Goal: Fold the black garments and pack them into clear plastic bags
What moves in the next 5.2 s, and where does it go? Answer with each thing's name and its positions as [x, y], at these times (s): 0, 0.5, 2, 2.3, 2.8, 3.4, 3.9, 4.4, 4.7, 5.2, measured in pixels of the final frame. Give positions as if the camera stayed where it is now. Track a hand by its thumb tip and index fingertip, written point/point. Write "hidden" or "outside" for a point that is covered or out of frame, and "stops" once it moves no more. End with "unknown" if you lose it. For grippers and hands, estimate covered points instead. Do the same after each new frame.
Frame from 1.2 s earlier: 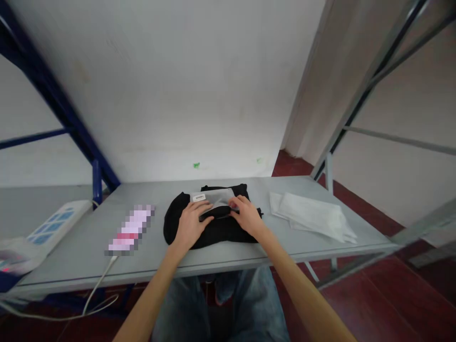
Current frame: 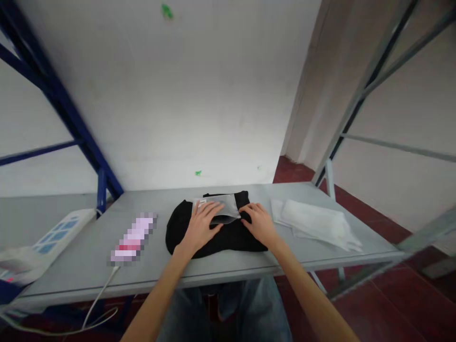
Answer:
clear plastic bag with white label: [218, 207] [216, 208] [226, 216] [226, 220] [226, 207] [225, 213] [227, 206] [223, 207] [224, 212] [224, 212]
folded black sock: [223, 210] [223, 206] [226, 217] [227, 220] [227, 206] [227, 213] [229, 206] [225, 208] [225, 213] [225, 213]
left hand: [218, 222]/[225, 208] [233, 221]/[238, 216] [200, 229]/[203, 231] [207, 230]/[204, 222] [206, 210]/[203, 207] [205, 221]/[205, 215] [202, 216]/[204, 214] [212, 231]/[207, 214] [211, 239]/[202, 219] [213, 245]/[212, 226]
right hand: [243, 219]/[238, 213] [240, 215]/[236, 215] [264, 220]/[259, 222] [253, 218]/[254, 224] [248, 206]/[248, 211] [246, 211]/[249, 212] [252, 207]/[250, 208] [235, 230]/[230, 218] [234, 240]/[233, 222] [234, 251]/[238, 230]

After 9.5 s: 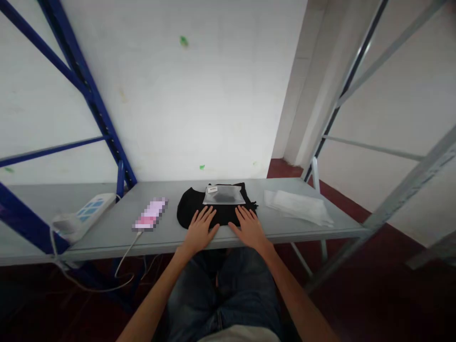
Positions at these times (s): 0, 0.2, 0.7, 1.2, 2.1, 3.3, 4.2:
clear plastic bag with white label: [224, 195] [224, 195] [224, 195] [224, 195] [224, 195] [219, 189] [253, 181]
folded black sock: [225, 196] [225, 196] [225, 196] [225, 196] [225, 196] [221, 189] [255, 182]
right hand: [230, 223]/[234, 208] [230, 222]/[235, 208] [230, 222]/[235, 208] [230, 222]/[235, 209] [231, 223]/[235, 208] [227, 194]/[219, 187] [261, 186]/[256, 182]

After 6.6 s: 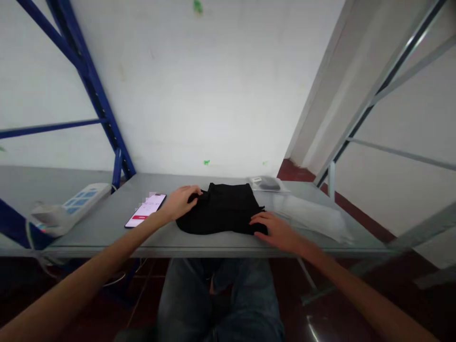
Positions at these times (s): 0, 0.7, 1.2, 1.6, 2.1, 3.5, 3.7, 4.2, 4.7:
black sock: [222, 204] [222, 216] [222, 217] [223, 216] [222, 200] [237, 197] [240, 199] [214, 201] [212, 201]
left hand: [198, 199]/[202, 195] [184, 228]/[186, 224] [184, 222]/[185, 220] [185, 216]/[186, 217] [191, 194]/[185, 195] [231, 189]/[230, 184] [239, 203]/[238, 197] [192, 206]/[192, 200] [211, 211]/[202, 201]
right hand: [256, 231]/[250, 225] [264, 231]/[258, 230] [265, 227]/[259, 227] [266, 227]/[260, 228] [255, 192]/[255, 192] [245, 193]/[245, 185] [249, 192]/[248, 184] [205, 193]/[211, 183] [211, 196]/[212, 191]

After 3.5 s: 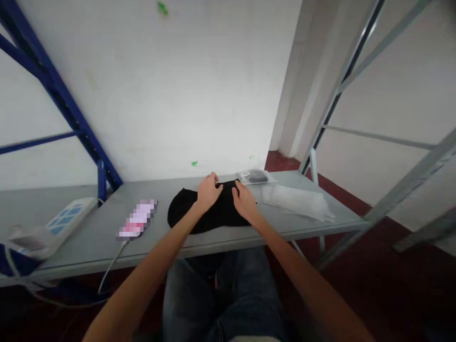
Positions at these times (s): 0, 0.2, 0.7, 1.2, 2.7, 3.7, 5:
black sock: [225, 194] [228, 195] [206, 200] [204, 200] [221, 202] stops
clear plastic bag with printed logo: hidden hidden hidden hidden hidden [294, 200] [211, 210]
left hand: [220, 187]/[218, 183] [230, 199]/[228, 194] [183, 208]/[183, 202] [203, 210]/[192, 202] [213, 209]/[220, 204] [201, 219]/[209, 205] [220, 231]/[224, 225]
right hand: [233, 189]/[233, 181] [238, 187]/[236, 180] [195, 194]/[200, 183] [201, 197]/[202, 191] [220, 204]/[221, 193] [285, 203]/[284, 202] [228, 223]/[225, 224]

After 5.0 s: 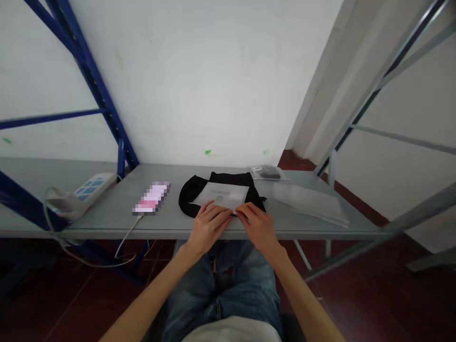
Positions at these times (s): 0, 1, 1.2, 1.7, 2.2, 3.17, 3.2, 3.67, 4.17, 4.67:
clear plastic bag with printed logo: [222, 197] [232, 193] [233, 191] [231, 194] [229, 190] [216, 178] [214, 177] [209, 179] [205, 179] [204, 178]
left hand: [229, 218]/[234, 213] [206, 207]/[207, 207] [205, 203]/[206, 203] [212, 208]/[212, 206] [215, 206]/[215, 209] [212, 203]/[218, 192] [211, 203]/[217, 191] [208, 194]/[213, 182] [205, 193]/[210, 182] [204, 190]/[208, 179]
right hand: [238, 211]/[234, 212] [259, 200]/[257, 202] [260, 200]/[258, 203] [255, 202]/[252, 202] [235, 213]/[226, 207] [217, 196]/[219, 183] [217, 196]/[218, 182] [225, 192]/[219, 191] [232, 190]/[242, 193] [232, 188]/[239, 186]

